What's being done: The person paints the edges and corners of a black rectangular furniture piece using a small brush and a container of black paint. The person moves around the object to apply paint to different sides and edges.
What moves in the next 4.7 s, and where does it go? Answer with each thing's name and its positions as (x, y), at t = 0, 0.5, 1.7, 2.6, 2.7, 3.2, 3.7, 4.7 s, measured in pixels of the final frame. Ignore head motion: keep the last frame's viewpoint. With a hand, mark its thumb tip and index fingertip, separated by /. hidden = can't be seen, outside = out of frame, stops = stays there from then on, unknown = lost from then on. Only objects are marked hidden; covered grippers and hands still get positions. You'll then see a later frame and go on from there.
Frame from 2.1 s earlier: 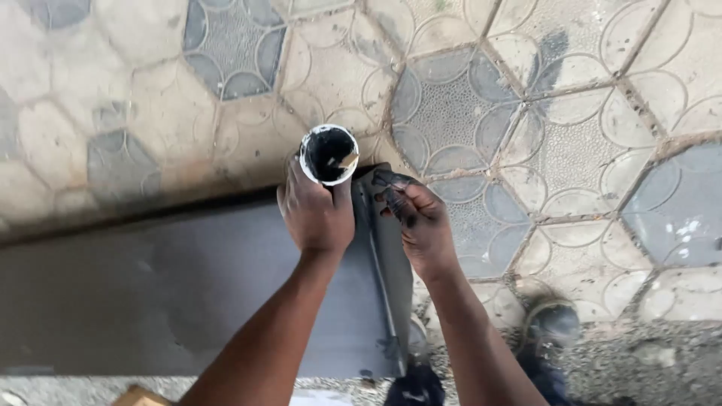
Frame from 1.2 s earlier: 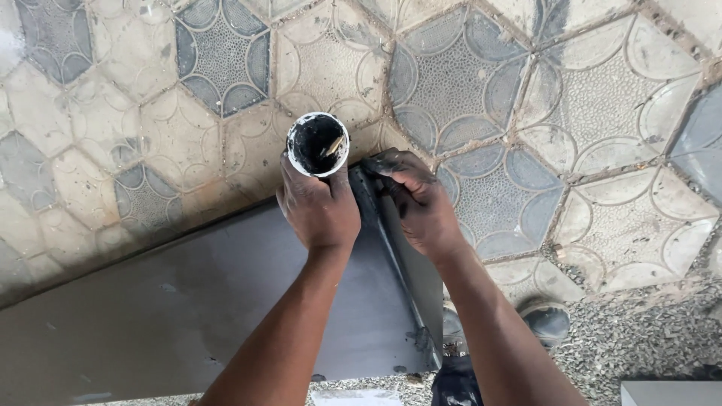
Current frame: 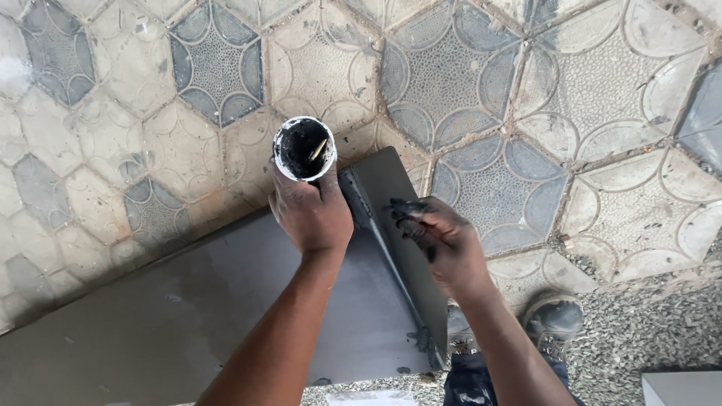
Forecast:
white cup of black paint with wooden stick: (305, 149) (305, 149) (343, 190) (523, 329) (526, 337) (540, 341) (556, 351) (374, 290)
left hand: (326, 156)/(293, 159) (327, 157)/(293, 159) (362, 194)/(318, 175) (528, 350)/(510, 294) (529, 360)/(523, 302) (494, 313)/(520, 314) (534, 322)/(533, 316) (405, 289)/(354, 268)
right hand: (403, 222)/(401, 220) (393, 218)/(401, 224) (458, 344)/(447, 329) (557, 354)/(537, 329) (554, 359)/(531, 334) (551, 377)/(528, 354) (555, 386)/(558, 385) (498, 338)/(494, 331)

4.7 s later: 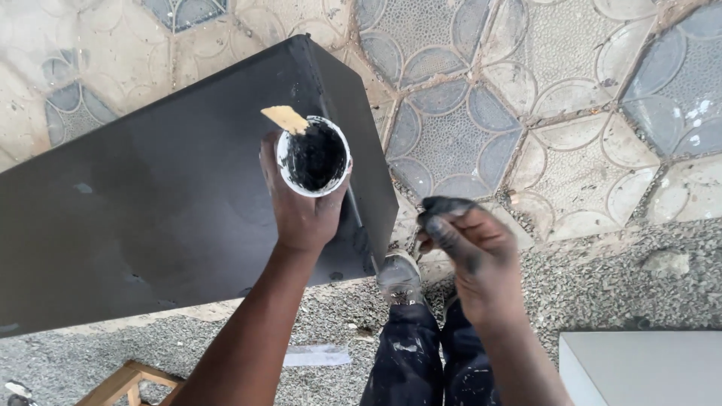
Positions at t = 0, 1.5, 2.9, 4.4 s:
white cup of black paint with wooden stick: (314, 157) (308, 155) (317, 152) (336, 162)
left hand: (346, 160)/(294, 130) (342, 166)/(325, 137) (357, 166)/(325, 137) (342, 172)/(311, 135)
right hand: (435, 223)/(432, 216) (397, 265)/(378, 251) (379, 196)/(368, 194) (404, 194)/(400, 183)

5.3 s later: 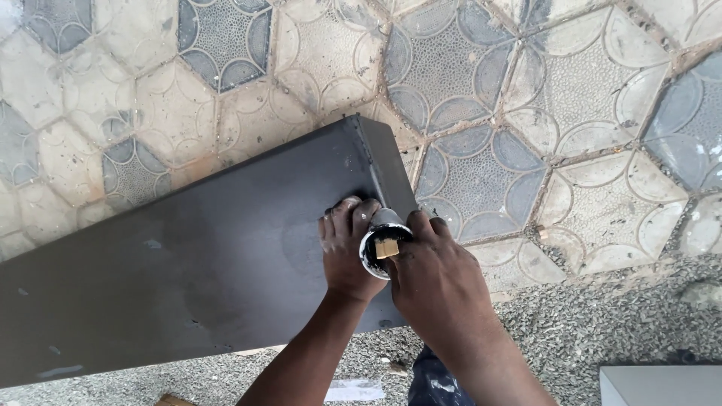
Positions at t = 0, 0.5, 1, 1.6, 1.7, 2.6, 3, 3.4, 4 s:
white cup of black paint with wooden stick: (386, 245) (386, 243) (389, 243) (395, 249) (396, 250) (399, 238) outside outside outside
left hand: (386, 226)/(375, 206) (401, 222)/(374, 205) (392, 231)/(373, 205) (384, 221)/(376, 211) (391, 222)/(377, 209) (406, 257)/(376, 219) outside outside outside
right hand: (394, 262)/(403, 264) (396, 262)/(396, 259) (421, 258)/(421, 248) (399, 268)/(394, 244) (400, 268)/(399, 255) (398, 333)/(399, 317) outside outside outside

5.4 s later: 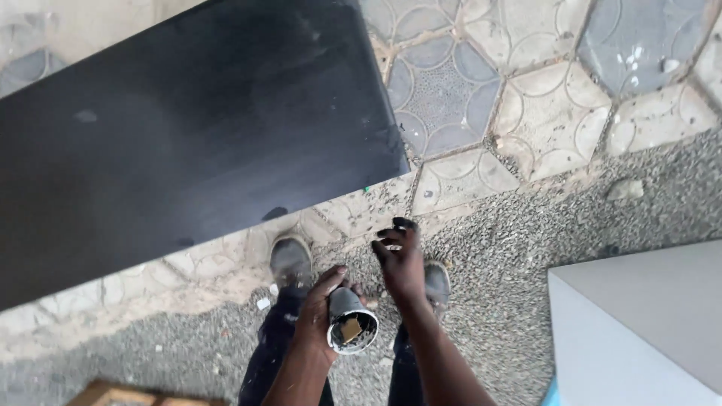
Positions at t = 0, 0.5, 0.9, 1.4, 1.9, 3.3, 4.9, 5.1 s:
white cup of black paint with wooden stick: (351, 323) (340, 238) (345, 236) (339, 235) (343, 245) (462, 114) (442, 14) (439, 8)
small flat wooden board: hidden hidden hidden hidden (411, 139) (439, 111) stops
black rectangular cabinet: (192, 141) (211, 123) (217, 117) (210, 112) (208, 122) (166, 135) stops
left hand: (346, 273)/(342, 270) (342, 195)/(336, 201) (349, 189)/(349, 195) (344, 187)/(343, 188) (347, 199)/(345, 202) (465, 140)/(457, 94) (465, 64)/(426, 35) (469, 23)/outside
right hand: (372, 242)/(394, 226) (338, 191)/(369, 178) (343, 192)/(375, 177) (362, 185)/(399, 163) (433, 151)/(454, 139) (491, 151)/(492, 153) (410, 170)/(396, 150) (405, 174)/(396, 159)

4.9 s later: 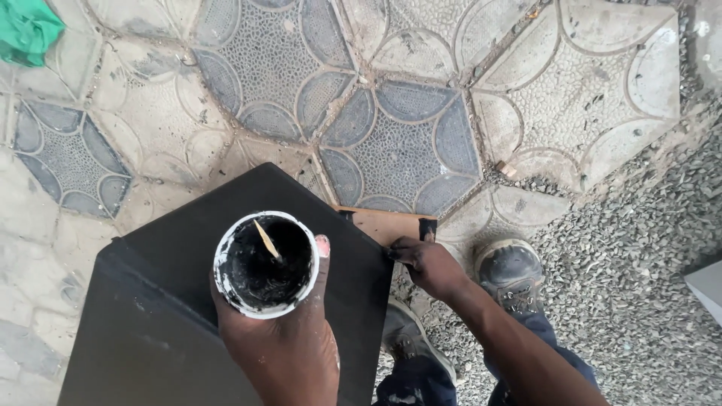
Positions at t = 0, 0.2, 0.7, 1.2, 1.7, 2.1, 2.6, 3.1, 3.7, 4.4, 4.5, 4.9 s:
white cup of black paint with wooden stick: (266, 265) (259, 255) (257, 221) (246, 222) (214, 205) (209, 213) (205, 223) (209, 210) (189, 212) (237, 233) (257, 251) (324, 277)
left hand: (333, 328)/(260, 314) (317, 233)/(241, 226) (298, 220)/(242, 203) (291, 220)/(233, 201) (267, 196)/(203, 201) (253, 211)/(191, 200) (245, 221)/(188, 205) (251, 209)/(193, 197) (225, 213)/(163, 193) (276, 231)/(206, 203) (291, 245)/(222, 215) (347, 286)/(303, 232)
right hand: (415, 265)/(385, 254) (411, 273)/(393, 261) (371, 227)/(350, 219) (377, 233)/(353, 228) (389, 255)/(385, 258) (342, 203)/(340, 212) (349, 219)/(322, 208) (368, 231)/(350, 232) (312, 189)/(301, 199) (357, 228)/(346, 230) (361, 217)/(362, 217) (336, 280)/(314, 274)

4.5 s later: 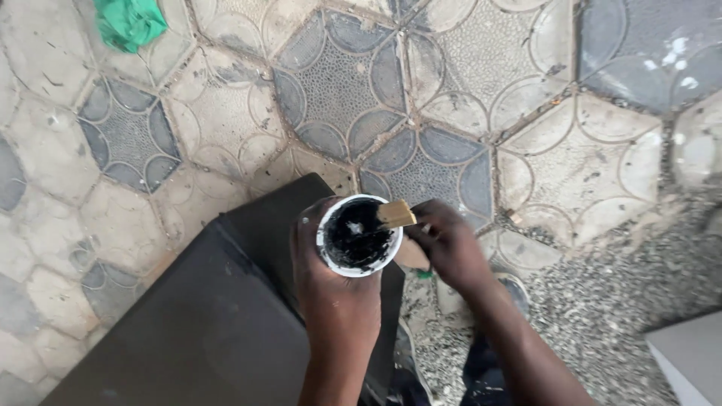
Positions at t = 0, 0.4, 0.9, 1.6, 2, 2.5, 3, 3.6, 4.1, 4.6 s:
white cup of black paint with wooden stick: (359, 236) (415, 260) (411, 278) (413, 292) (311, 209) (300, 190) (368, 189) (370, 200) (289, 185) (252, 120)
left hand: (380, 236)/(343, 205) (428, 269)/(408, 226) (429, 311)/(401, 236) (421, 318)/(401, 250) (341, 224)/(286, 187) (323, 193)/(285, 164) (389, 213)/(355, 154) (396, 214)/(353, 171) (324, 192)/(276, 169) (270, 144)/(241, 103)
right hand: (406, 229)/(406, 230) (437, 259)/(419, 254) (447, 286)/(440, 301) (412, 303)/(424, 306) (375, 207)/(387, 209) (364, 147)/(365, 145) (378, 208)/(389, 217) (370, 198)/(371, 193) (374, 159)/(375, 166) (345, 183)/(345, 186)

